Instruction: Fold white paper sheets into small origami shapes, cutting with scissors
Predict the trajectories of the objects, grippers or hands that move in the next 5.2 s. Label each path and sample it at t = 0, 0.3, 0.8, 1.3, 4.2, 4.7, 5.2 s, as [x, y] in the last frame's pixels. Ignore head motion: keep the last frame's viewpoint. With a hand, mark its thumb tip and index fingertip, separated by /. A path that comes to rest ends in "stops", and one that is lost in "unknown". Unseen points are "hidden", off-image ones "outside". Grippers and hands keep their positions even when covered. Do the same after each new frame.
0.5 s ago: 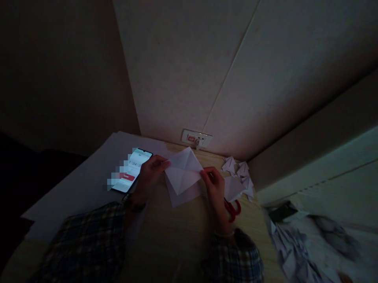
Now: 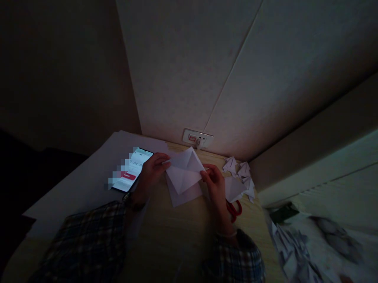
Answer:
creased white paper square: [185, 170] [185, 175] [183, 180] [180, 175] [186, 186] [184, 169] [186, 172]
left hand: [172, 163]/[168, 160] [177, 167]/[174, 163] [178, 170]/[174, 158] [184, 174]/[179, 165] [183, 178]/[185, 175] [182, 171]/[179, 167] [183, 169]/[181, 173]
right hand: [201, 172]/[202, 169] [197, 174]/[199, 179] [194, 176]/[197, 183] [190, 177]/[193, 185] unknown

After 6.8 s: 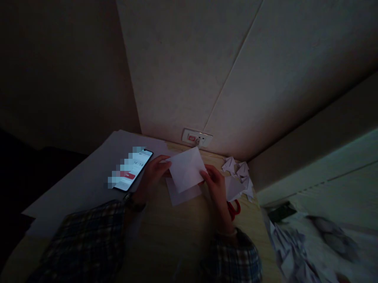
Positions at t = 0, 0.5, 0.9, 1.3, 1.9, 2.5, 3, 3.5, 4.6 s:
creased white paper square: [187, 170] [188, 169] [187, 171] [185, 176] [189, 179] [188, 177] [186, 173] [186, 171] [186, 169]
left hand: [174, 163]/[171, 160] [176, 164]/[173, 163] [171, 162]/[171, 160] [169, 164]/[169, 166] [179, 170]/[179, 164] [193, 190]/[194, 194] [186, 179]/[188, 175] [186, 184]/[188, 174] [184, 181]/[185, 170]
right hand: [200, 172]/[199, 168] [203, 172]/[203, 170] [203, 173]/[201, 170] [204, 174]/[200, 174] [207, 173]/[202, 169] [196, 174]/[200, 165] [201, 172]/[200, 175] [197, 173]/[198, 176] [196, 173]/[196, 177]

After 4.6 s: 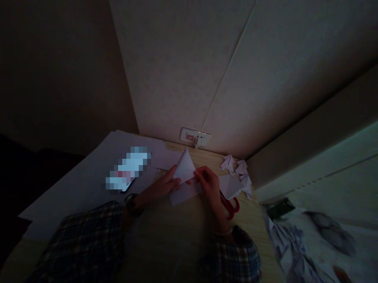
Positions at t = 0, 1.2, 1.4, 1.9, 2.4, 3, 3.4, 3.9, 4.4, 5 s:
creased white paper square: [185, 168] [173, 181] [170, 183] [170, 187] [173, 183] [185, 168] [189, 164] [193, 162] [181, 170] [175, 178]
left hand: [183, 180]/[184, 169] [179, 169]/[174, 170] [173, 165]/[170, 171] [167, 163]/[165, 170] [170, 161]/[169, 168] [180, 170]/[181, 173] [181, 172]/[177, 184] [179, 173]/[178, 177] [177, 169]/[175, 178] [176, 167]/[172, 174]
right hand: [195, 172]/[195, 176] [184, 182]/[187, 187] [181, 184]/[185, 189] [181, 185]/[184, 189] [185, 181]/[188, 186] [195, 172]/[197, 177] [198, 171]/[200, 177] [202, 169]/[204, 174] [191, 175]/[193, 179] [186, 180]/[189, 185]

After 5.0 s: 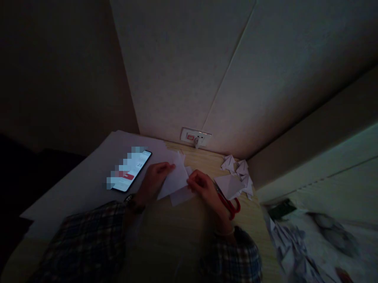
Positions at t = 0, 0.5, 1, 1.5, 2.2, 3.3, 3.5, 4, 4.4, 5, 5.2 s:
creased white paper square: [175, 178] [172, 180] [181, 172] [188, 169] [184, 165] [190, 177] [191, 175] [186, 174] [186, 169] [183, 171] [180, 167]
left hand: [177, 166]/[173, 174] [175, 164]/[171, 167] [178, 168]/[175, 158] [186, 181]/[186, 164] [180, 167]/[180, 164] [176, 166]/[180, 163] [179, 170]/[179, 169] [174, 164]/[172, 166] [175, 163]/[173, 159] [176, 164]/[174, 160] [172, 161]/[170, 152]
right hand: [187, 179]/[189, 185] [183, 183]/[187, 188] [191, 175]/[194, 181] [196, 170]/[200, 179] [193, 174]/[196, 171] [202, 170]/[202, 171] [202, 170]/[202, 172] [199, 171]/[198, 171] [197, 171]/[195, 169] [194, 173]/[194, 168] [194, 176]/[197, 161]

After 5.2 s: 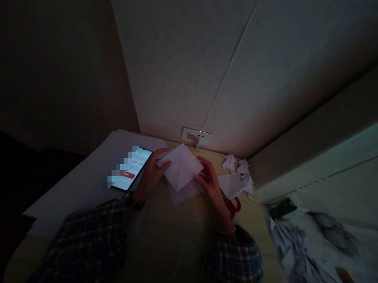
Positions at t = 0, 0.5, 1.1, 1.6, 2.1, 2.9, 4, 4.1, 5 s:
creased white paper square: [180, 167] [185, 167] [185, 171] [185, 171] [185, 168] [186, 164] [185, 175] [187, 178] [184, 187]
left hand: [172, 160]/[170, 151] [171, 158]/[178, 158] [178, 164]/[179, 162] [176, 164]/[179, 159] [173, 164]/[174, 151] [172, 162]/[176, 159] [167, 161]/[171, 169] [173, 164]/[174, 173] [185, 178]/[181, 180]
right hand: [194, 175]/[197, 160] [197, 172]/[195, 167] [203, 168]/[204, 171] [203, 168]/[203, 169] [203, 169]/[202, 166] [207, 167]/[207, 173] [207, 171]/[202, 173] [208, 169]/[203, 172] [189, 175]/[193, 176]

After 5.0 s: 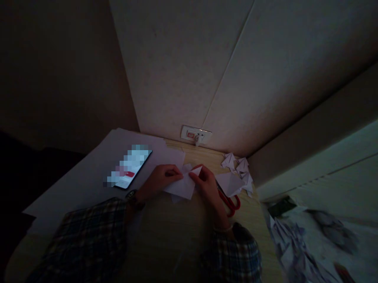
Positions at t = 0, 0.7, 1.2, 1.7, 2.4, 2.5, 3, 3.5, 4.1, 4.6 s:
creased white paper square: [184, 185] [185, 184] [190, 184] [188, 180] [189, 180] [189, 179] [190, 180] [192, 182] [197, 176] [187, 193]
left hand: [185, 176]/[181, 179] [186, 178]/[183, 179] [185, 179]/[180, 181] [186, 175]/[182, 178] [185, 176]/[182, 180] [186, 176]/[182, 180] [185, 177]/[182, 180] [187, 179]/[183, 183] [182, 173]/[180, 176] [188, 180]/[186, 185]
right hand: [189, 173]/[193, 174] [186, 175]/[188, 175] [204, 169]/[206, 172] [188, 174]/[189, 172] [188, 173]/[188, 172] [188, 174]/[189, 173] [189, 175]/[191, 173] [203, 168]/[205, 169] [217, 165]/[219, 168] [199, 170]/[202, 172]

